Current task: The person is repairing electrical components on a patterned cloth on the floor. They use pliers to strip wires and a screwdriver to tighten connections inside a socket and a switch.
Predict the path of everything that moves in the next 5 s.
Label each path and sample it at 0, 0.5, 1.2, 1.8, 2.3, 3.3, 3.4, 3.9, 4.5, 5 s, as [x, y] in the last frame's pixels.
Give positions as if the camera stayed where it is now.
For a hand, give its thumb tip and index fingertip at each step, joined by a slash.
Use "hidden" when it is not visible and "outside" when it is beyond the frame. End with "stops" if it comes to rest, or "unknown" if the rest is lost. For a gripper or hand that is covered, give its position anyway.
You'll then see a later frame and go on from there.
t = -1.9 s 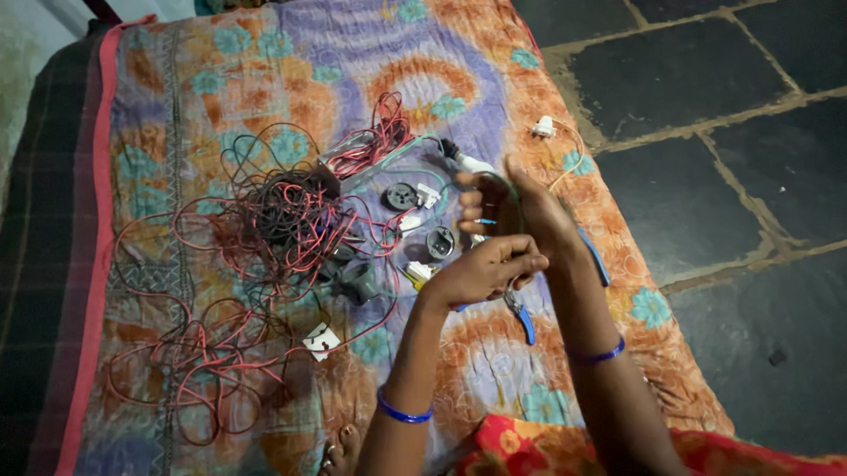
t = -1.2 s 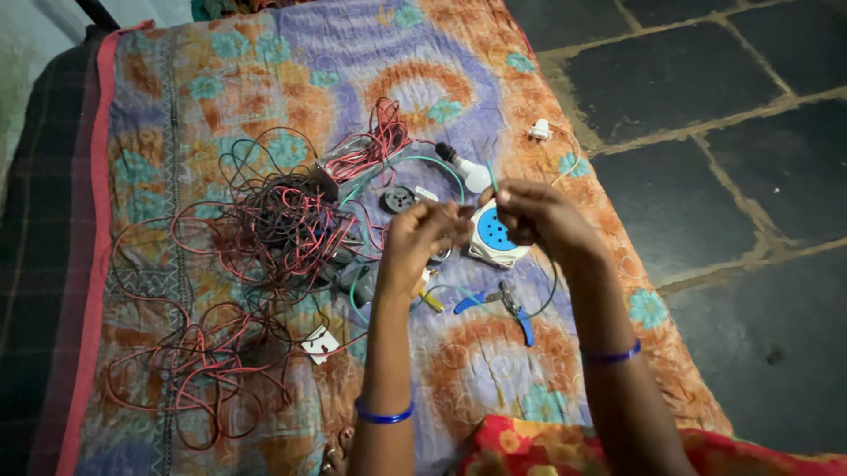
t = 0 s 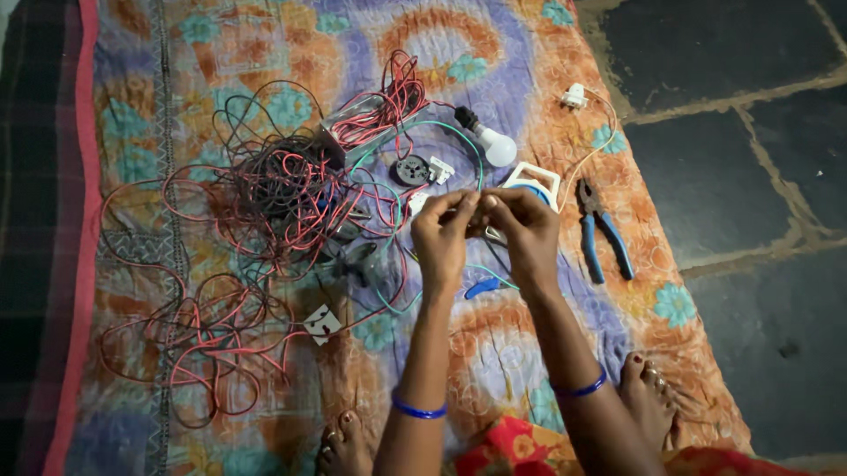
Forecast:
green wire: [397, 307] [384, 262] [401, 214] [382, 260] [388, 255] [397, 241] [392, 254] [385, 256] [376, 252] [379, 254]
grey round lamp holder base: [454, 229] [454, 229] [456, 206] [477, 179] [489, 173] [470, 212] [466, 222] [458, 211] stops
left hand: [471, 198]/[473, 196] [446, 222]/[445, 219] [445, 217]/[439, 214] [470, 198]/[463, 195] [483, 202]/[477, 199] [454, 222]/[453, 222] [451, 227]/[452, 228] [447, 241]/[445, 242] [474, 227]/[472, 224] [495, 213]/[499, 203]
right hand: [492, 202]/[487, 197] [499, 221]/[496, 220] [486, 230]/[486, 230] [497, 208]/[498, 211] [507, 207]/[506, 207] [516, 211]/[520, 213] [515, 214]/[520, 215] [523, 212]/[524, 213] [526, 214]/[527, 214] [509, 201]/[510, 205]

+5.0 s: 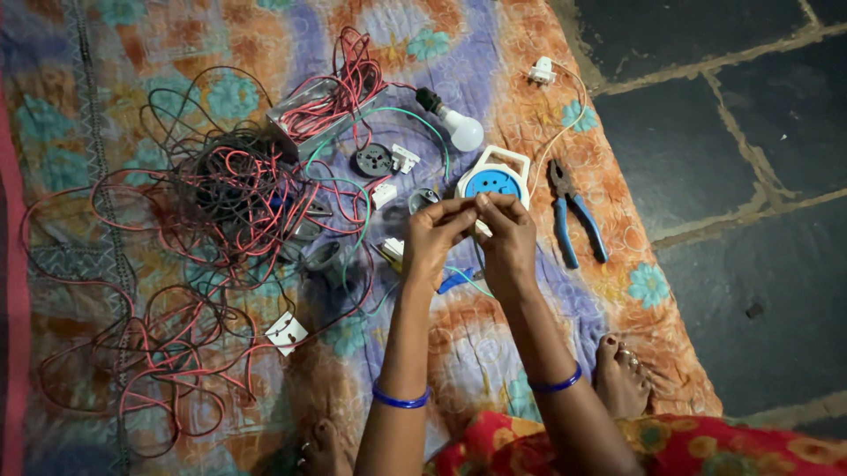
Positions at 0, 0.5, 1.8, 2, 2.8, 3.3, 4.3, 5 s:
green wire: [348, 264] [343, 291] [335, 277] [335, 279] [334, 282] [335, 282] [333, 284] [329, 293]
left hand: [471, 213]/[475, 201] [441, 200]/[445, 199] [437, 202]/[438, 207] [445, 202]/[442, 206] [442, 199]/[444, 207] [453, 193]/[447, 193] [444, 194]/[453, 192] [460, 210]/[455, 202]
right hand: [486, 201]/[487, 204] [460, 199]/[450, 185] [457, 212]/[451, 205] [457, 216]/[458, 206] [469, 219]/[465, 203] [475, 201]/[478, 209] [481, 186]/[476, 185] [478, 210]/[482, 203]

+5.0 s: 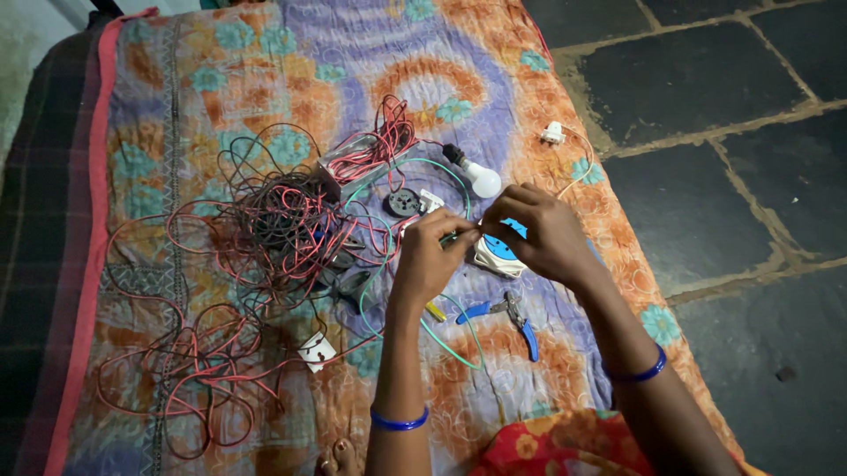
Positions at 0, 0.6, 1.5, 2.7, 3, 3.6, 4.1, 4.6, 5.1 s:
right hand: [489, 232]/[492, 226] [480, 236]/[475, 228] [488, 237]/[497, 236] [486, 235]/[482, 226] [482, 239]/[486, 232] [500, 224]/[492, 209] [493, 228]/[491, 219] [490, 232]/[486, 223] [503, 229]/[508, 202]

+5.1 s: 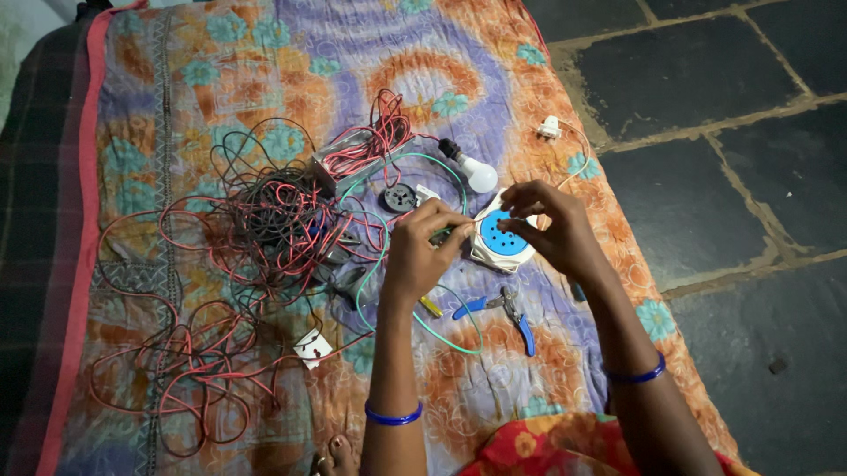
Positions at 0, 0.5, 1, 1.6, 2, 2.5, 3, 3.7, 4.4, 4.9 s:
green wire: [359, 294] [357, 293] [358, 293] [357, 292] [355, 291] [354, 291] [351, 293] [400, 322] [355, 317] [351, 316]
large blue-handled pliers: [577, 271] [577, 271] [577, 271] [577, 271] [577, 271] [565, 242] [568, 243] [521, 234] [504, 240] [500, 240]
left hand: [469, 228]/[467, 222] [473, 228]/[470, 222] [468, 222]/[466, 218] [476, 229]/[476, 224] [472, 229]/[472, 222] [446, 207]/[444, 207] [443, 200]/[441, 202] [425, 201]/[434, 195] [410, 205]/[413, 214] [407, 205]/[414, 212]
right hand: [500, 226]/[505, 199] [485, 226]/[487, 218] [513, 198]/[498, 197] [494, 200]/[498, 206] [496, 217]/[493, 213] [575, 234]/[598, 228] [558, 270]/[575, 264] [511, 268]/[514, 256] [531, 239]/[535, 242] [536, 241]/[553, 243]

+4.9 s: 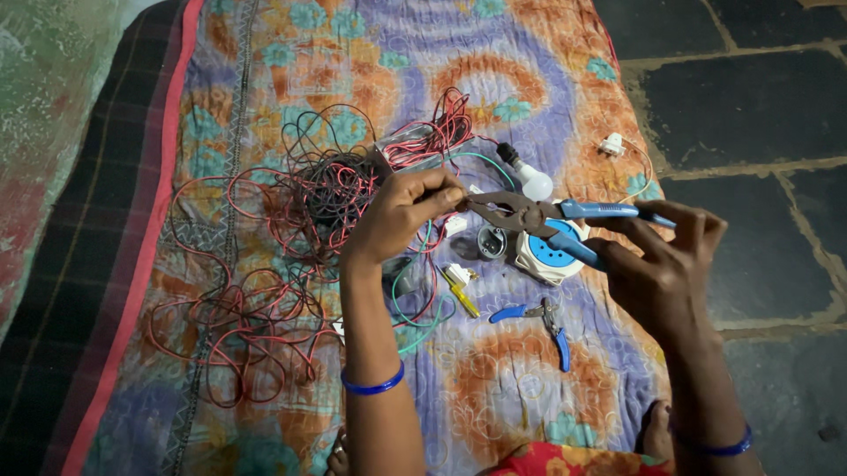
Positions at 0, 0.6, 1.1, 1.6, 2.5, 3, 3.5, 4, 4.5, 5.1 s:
green wire: [394, 291] [354, 243] [337, 242] [347, 214] [314, 212] [340, 219] [333, 224] [318, 221] [296, 234] [309, 217]
large blue-handled pliers: [549, 219] [541, 208] [525, 226] [504, 244] [538, 210] [536, 205] [537, 208] [533, 228] [517, 260] [531, 218]
left hand: [459, 193]/[465, 201] [461, 173]/[473, 163] [453, 167]/[461, 164] [449, 157]/[462, 157] [425, 132]/[430, 143] [461, 146]/[455, 163] [461, 145]/[457, 171] [456, 153]/[465, 159] [357, 143]/[373, 150] [442, 139]/[449, 156]
right hand: [581, 244]/[599, 247] [587, 249]/[579, 249] [548, 281]/[543, 268] [543, 303]/[534, 301] [560, 262]/[561, 251] [573, 255]/[556, 243] [587, 255]/[559, 234] [561, 286]/[557, 266] [563, 323]/[544, 315] [568, 266]/[559, 259]

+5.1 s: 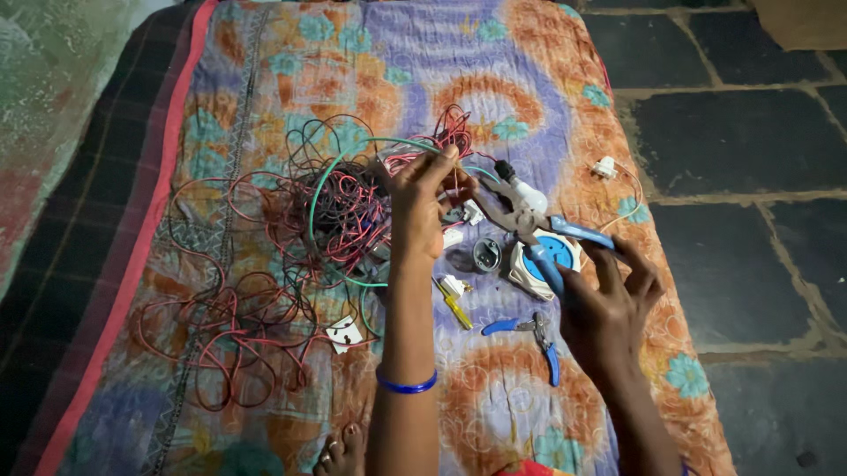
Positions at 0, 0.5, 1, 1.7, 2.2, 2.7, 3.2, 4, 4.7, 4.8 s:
green wire: [312, 218] [318, 219] [322, 211] [328, 209] [318, 229] [318, 229] [326, 230] [330, 232] [292, 216] [288, 207]
large blue-handled pliers: [535, 229] [539, 226] [539, 224] [544, 245] [546, 233] [547, 235] [548, 228] [546, 236] [530, 274] [536, 261]
left hand: [448, 149]/[453, 165] [465, 156]/[466, 170] [467, 157]/[472, 172] [475, 177]/[475, 188] [453, 157]/[456, 164] [451, 157]/[455, 158] [466, 159]/[472, 163] [467, 160]/[475, 163] [379, 132]/[395, 129] [390, 134]/[407, 135]
right hand: [564, 279]/[556, 272] [571, 266]/[552, 263] [588, 269]/[570, 258] [574, 315]/[561, 300] [568, 282]/[568, 274] [572, 285]/[568, 274] [575, 279]/[572, 272] [578, 296]/[570, 280] [563, 338]/[545, 323] [559, 322]/[546, 307]

